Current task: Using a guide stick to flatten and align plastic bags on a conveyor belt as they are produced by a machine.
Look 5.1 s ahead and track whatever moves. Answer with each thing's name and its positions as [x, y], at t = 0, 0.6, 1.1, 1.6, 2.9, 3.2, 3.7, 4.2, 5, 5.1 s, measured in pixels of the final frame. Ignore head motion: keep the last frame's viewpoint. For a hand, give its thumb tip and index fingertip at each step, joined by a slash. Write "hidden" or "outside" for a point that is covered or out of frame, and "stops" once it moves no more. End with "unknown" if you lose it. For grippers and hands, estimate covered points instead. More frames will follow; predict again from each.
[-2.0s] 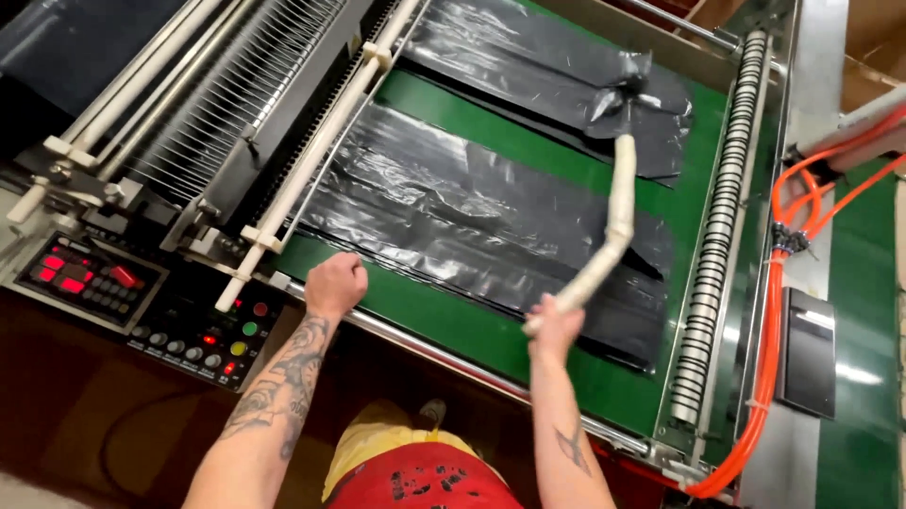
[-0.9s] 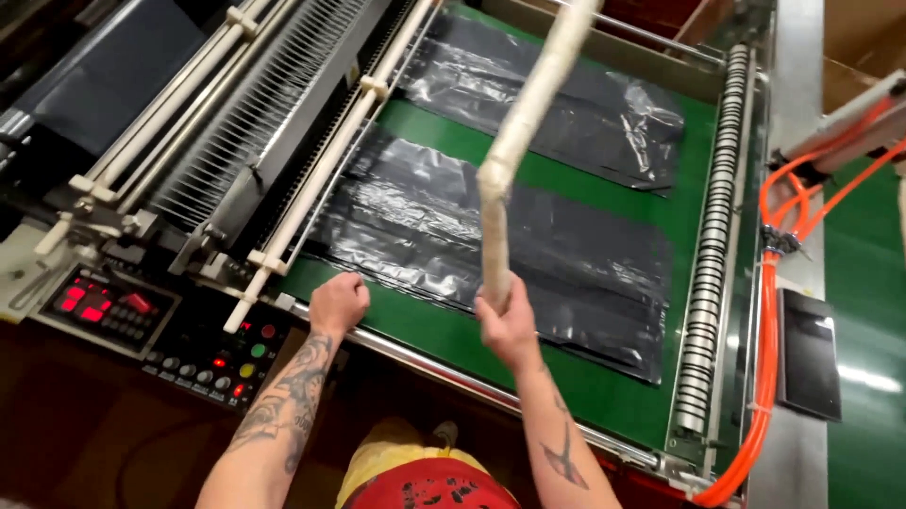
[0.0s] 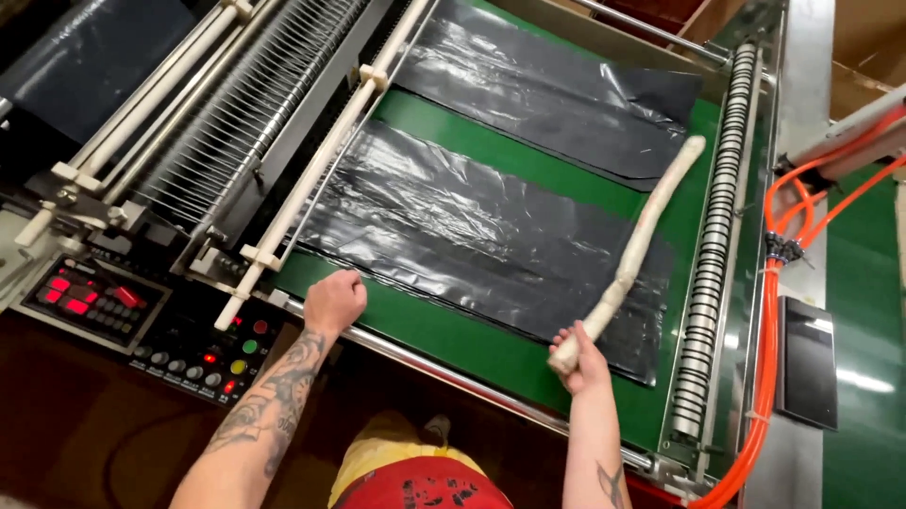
bent white guide stick: [630, 266] [471, 193] [501, 202] [615, 276] [577, 212] [623, 253] [480, 171] [426, 170] [495, 200] [415, 194]
right hand: [573, 324]/[567, 331] [438, 330]/[445, 302] [464, 295]/[468, 284] [564, 344]/[562, 346] [528, 295]/[547, 293] [581, 331]/[578, 330] [467, 313]/[474, 305] [424, 293]/[430, 275] [469, 346]/[495, 304] [458, 343]/[462, 297]

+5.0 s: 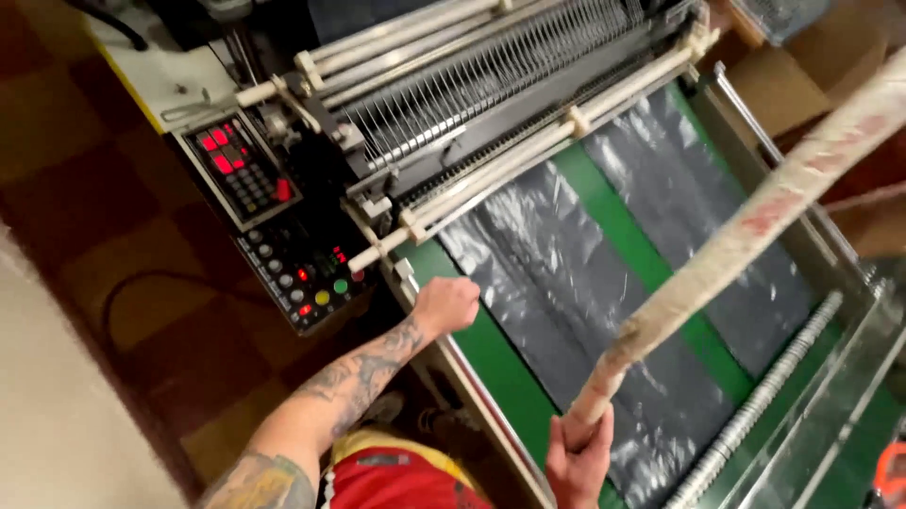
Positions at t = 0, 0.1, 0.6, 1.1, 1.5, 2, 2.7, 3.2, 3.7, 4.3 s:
bent white guide stick: [658, 314] [584, 260] [606, 248] [595, 227] [626, 256] [707, 449] [671, 409] [656, 296] [610, 224] [694, 408]
right hand: [555, 421]/[598, 399] [544, 411]/[569, 372] [547, 386]/[591, 353] [542, 361]/[572, 337] [551, 338]/[582, 325] [612, 464]/[617, 470] [612, 460]/[602, 447] [561, 394]/[576, 379] [543, 336]/[570, 316] [626, 445]/[622, 446]

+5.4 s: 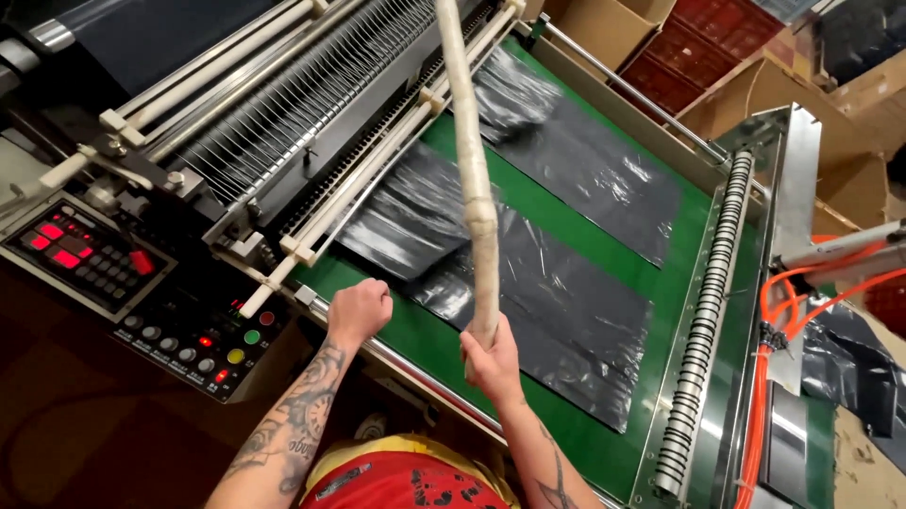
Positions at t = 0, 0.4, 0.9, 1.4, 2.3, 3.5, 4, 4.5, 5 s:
bent white guide stick: [480, 209] [604, 291] [586, 288] [521, 234] [636, 334] [544, 232] [613, 318] [564, 271] [510, 209]
right hand: [466, 333]/[475, 318] [537, 356]/[556, 356] [535, 375]/[545, 372] [499, 356]/[509, 344] [572, 404]/[590, 405] [500, 331]/[515, 323] [548, 393]/[576, 392] [518, 376]/[545, 360] [482, 334]/[497, 313]

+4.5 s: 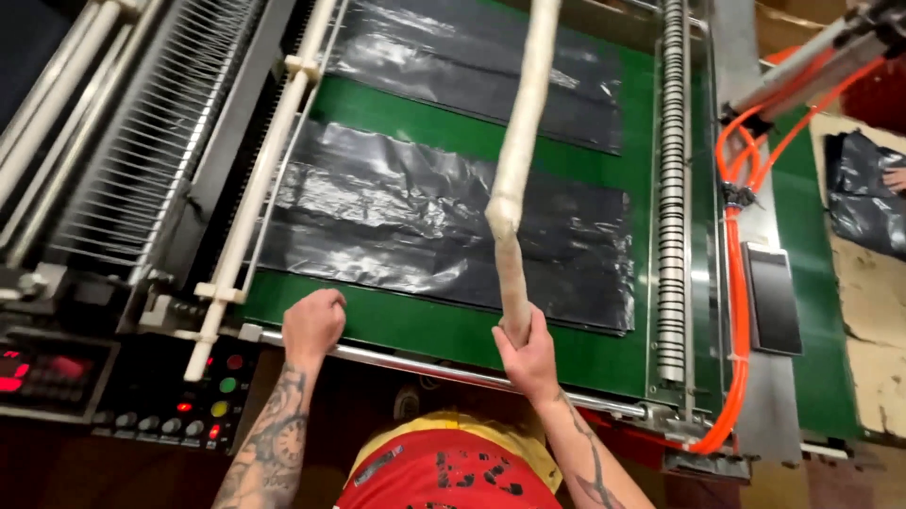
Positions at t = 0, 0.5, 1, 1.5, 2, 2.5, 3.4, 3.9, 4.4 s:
bent white guide stick: [504, 209] [417, 170] [583, 235] [507, 237] [388, 211] [538, 186] [466, 179] [444, 161] [600, 217]
left hand: [332, 304]/[343, 309] [330, 306]/[334, 313] [330, 305]/[325, 319] stops
right hand: [492, 332]/[515, 306] [437, 309]/[445, 281] [546, 330]/[565, 320] [505, 345]/[522, 321] [440, 338]/[446, 308] [516, 316]/[533, 304] [482, 308]/[496, 281] [462, 292]/[475, 272] [572, 300]/[582, 300]

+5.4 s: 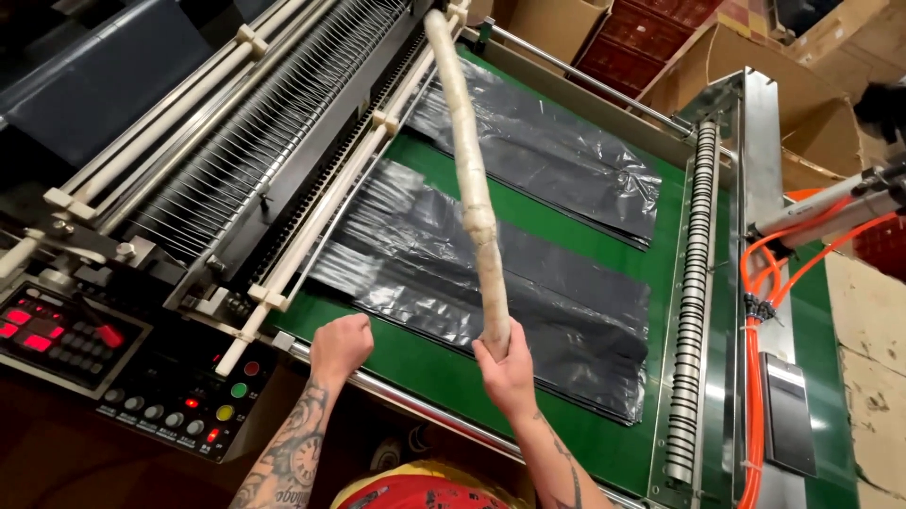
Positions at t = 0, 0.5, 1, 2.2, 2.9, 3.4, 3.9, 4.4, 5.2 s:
bent white guide stick: [478, 216] [608, 294] [612, 306] [624, 288] [646, 265] [544, 287] [490, 309] [458, 278] [412, 325]
left hand: [361, 332]/[364, 341] [360, 331]/[354, 343] [359, 332]/[353, 343] [361, 332]/[364, 342] [362, 333]/[364, 343] [358, 329]/[354, 340] [421, 325]/[419, 303] [445, 330]/[434, 300] [425, 356]/[397, 334]
right hand: [479, 344]/[496, 318] [564, 376]/[584, 377] [560, 392]/[571, 385] [569, 350]/[574, 356] [603, 321]/[606, 324] [509, 394]/[518, 388] [486, 427]/[499, 421] [551, 488]/[554, 466] [769, 451]/[812, 415]

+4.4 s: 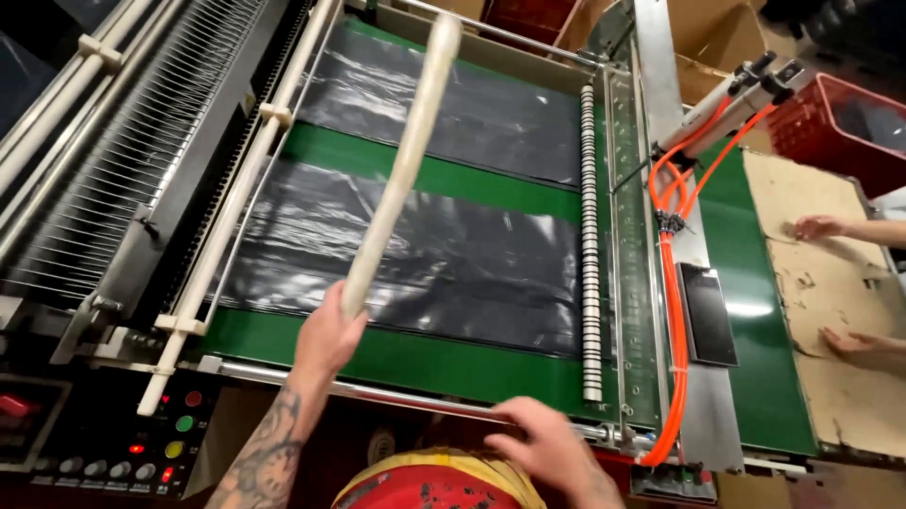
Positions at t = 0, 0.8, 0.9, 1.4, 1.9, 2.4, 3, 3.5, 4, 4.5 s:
bent white guide stick: [368, 257] [334, 315] [333, 310] [344, 189] [516, 223] [383, 297] [344, 308] [307, 202] [531, 219] [378, 291]
left hand: [365, 313]/[350, 285] [355, 343]/[321, 328] [351, 339]/[317, 322] [358, 213]/[343, 193] [521, 228]/[519, 224] [383, 323]/[373, 297] [356, 336]/[326, 314] [327, 214]/[296, 194] [537, 222]/[522, 207] [380, 313]/[372, 282]
right hand: [493, 435]/[494, 415] [687, 348]/[722, 304] [686, 346]/[722, 305] [624, 428]/[634, 384] [619, 435]/[635, 420] [677, 339]/[709, 301] [509, 400]/[506, 361] [500, 365]/[492, 330] [535, 354]/[536, 363] [531, 367]/[533, 352]

